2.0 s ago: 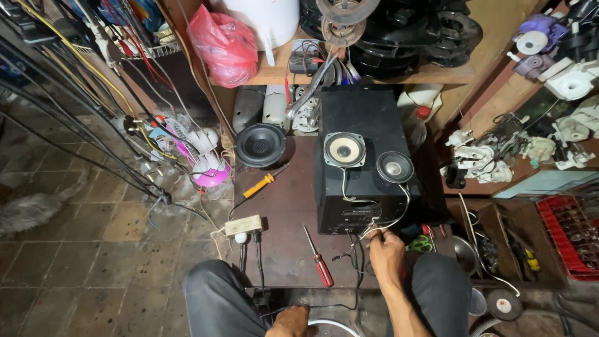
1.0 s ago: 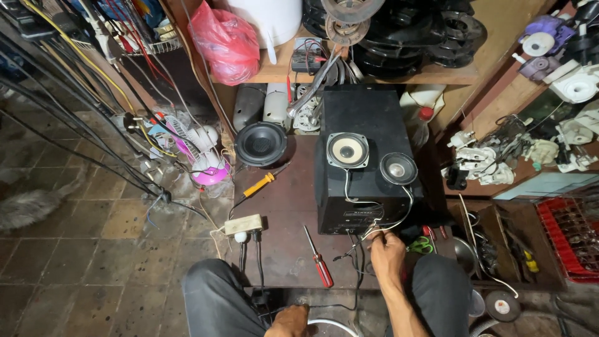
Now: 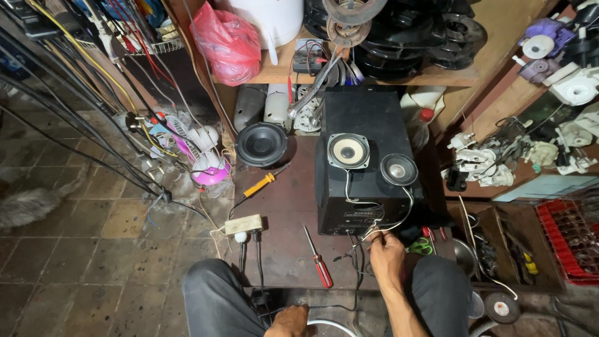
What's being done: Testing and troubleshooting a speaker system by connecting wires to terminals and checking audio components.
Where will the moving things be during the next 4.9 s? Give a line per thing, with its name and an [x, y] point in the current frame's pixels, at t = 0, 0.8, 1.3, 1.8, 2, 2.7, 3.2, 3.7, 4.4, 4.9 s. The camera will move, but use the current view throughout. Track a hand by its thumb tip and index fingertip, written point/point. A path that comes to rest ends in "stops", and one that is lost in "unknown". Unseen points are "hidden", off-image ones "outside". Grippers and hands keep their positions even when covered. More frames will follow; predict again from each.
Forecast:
left hand: [311, 334]/[302, 322] [310, 334]/[302, 320] [310, 333]/[302, 319] [309, 333]/[303, 319] [309, 333]/[302, 321] [310, 333]/[303, 318] [301, 318]/[302, 317] [310, 333]/[303, 319] stops

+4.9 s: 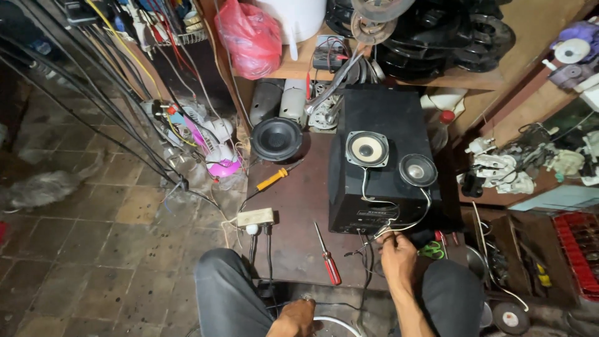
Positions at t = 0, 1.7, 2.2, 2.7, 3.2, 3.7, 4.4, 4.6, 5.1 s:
cream power strip: [255, 217] [255, 217] [255, 217] [255, 217] [255, 217] [255, 217] [255, 217] [268, 213] [266, 212]
black power cord: [271, 264] [271, 264] [271, 264] [271, 264] [271, 264] [271, 264] [265, 232] [256, 229] [236, 218]
right hand: [388, 237]/[380, 239] [415, 248]/[421, 244] [404, 269]/[391, 276] [412, 279]/[422, 272] [401, 261]/[399, 255] [415, 258]/[407, 257] [425, 257]/[412, 257] [423, 259]/[412, 259] [418, 260]/[409, 261]

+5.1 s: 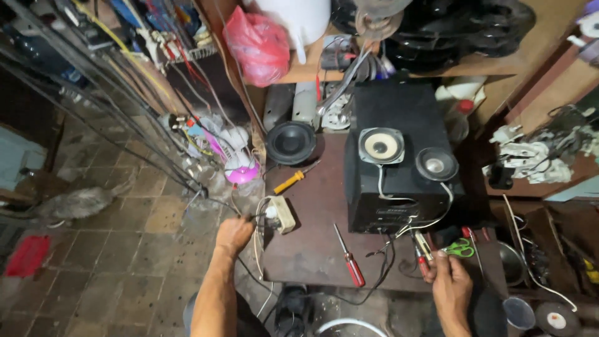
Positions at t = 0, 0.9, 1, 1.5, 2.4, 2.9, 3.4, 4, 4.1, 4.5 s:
black power cord: [255, 221] [269, 223] [271, 224] [272, 222] [351, 297] [346, 299] stops
left hand: [248, 226]/[247, 227] [260, 231]/[260, 232] [260, 231]/[262, 231] [262, 233]/[267, 225] [337, 305]/[336, 304] [326, 304]/[322, 295] [329, 307]/[330, 300] stops
right hand: [440, 256]/[430, 257] [432, 271]/[424, 273] [431, 274]/[425, 275] [427, 274]/[421, 272] [425, 263]/[424, 260] [409, 235]/[408, 231] [406, 239]/[404, 237] stops

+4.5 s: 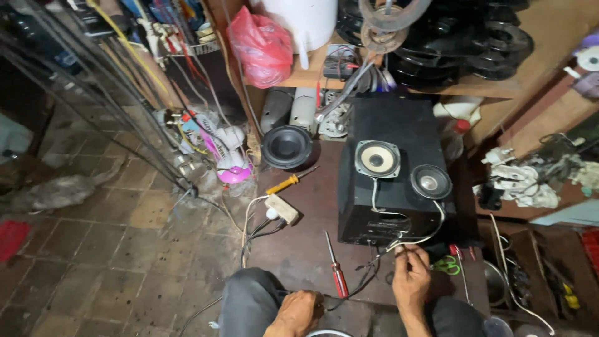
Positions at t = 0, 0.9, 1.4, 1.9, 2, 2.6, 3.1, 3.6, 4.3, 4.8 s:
thin black audio cable: [365, 265] [365, 265] [365, 265] [365, 265] [365, 265] [369, 269] [383, 273] [387, 275] [378, 274] [376, 272]
left hand: [316, 314]/[317, 308] [317, 310]/[322, 302] [320, 311]/[321, 305] [333, 294]/[332, 288] [337, 279]/[339, 277] [355, 275]/[355, 267] [388, 291]/[372, 249] [405, 312]/[393, 264] [388, 286]/[379, 265] [387, 284]/[374, 267]
right hand: [399, 254]/[397, 251] [401, 257]/[397, 253] [400, 258]/[396, 254] [404, 263]/[410, 255] [392, 270]/[396, 261] [387, 280]/[384, 271] [404, 285]/[397, 275] [401, 287]/[398, 278] [396, 288]/[392, 279] [394, 286]/[387, 279]

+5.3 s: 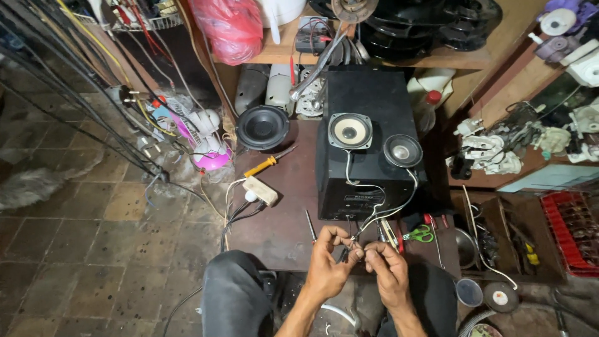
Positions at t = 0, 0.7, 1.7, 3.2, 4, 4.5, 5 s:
red-handled screwdriver: [313, 230] [313, 230] [313, 230] [313, 230] [313, 230] [319, 231] [292, 263]
left hand: [361, 252]/[348, 238] [363, 255]/[350, 236] [356, 258]/[355, 246] [296, 240]/[296, 235] [299, 159]/[300, 157] [326, 245]/[313, 244] [287, 275]/[288, 277]
right hand: [372, 256]/[364, 252] [373, 256]/[367, 252] [375, 252]/[369, 247] [382, 242]/[377, 231] [402, 220]/[398, 211] [384, 241]/[392, 230] [396, 237]/[401, 226]

